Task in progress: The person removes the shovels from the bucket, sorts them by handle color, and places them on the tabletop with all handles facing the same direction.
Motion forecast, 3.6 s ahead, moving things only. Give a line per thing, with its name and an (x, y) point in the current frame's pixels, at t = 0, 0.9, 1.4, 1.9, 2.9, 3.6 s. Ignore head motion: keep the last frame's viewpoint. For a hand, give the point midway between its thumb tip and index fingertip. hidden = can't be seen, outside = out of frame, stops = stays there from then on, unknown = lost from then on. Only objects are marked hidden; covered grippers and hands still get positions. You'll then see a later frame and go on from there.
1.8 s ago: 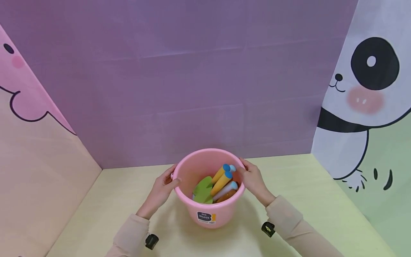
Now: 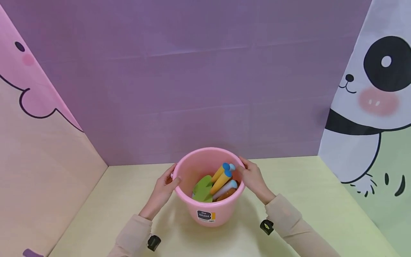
left hand: (175, 169) (181, 160) stops
right hand: (231, 160) (232, 160) (232, 160) (232, 160) (223, 158) (214, 164)

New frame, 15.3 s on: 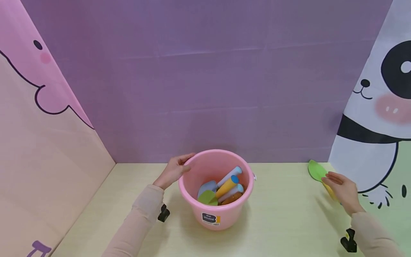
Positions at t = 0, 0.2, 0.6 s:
right hand: (315, 173) (305, 169) (288, 163)

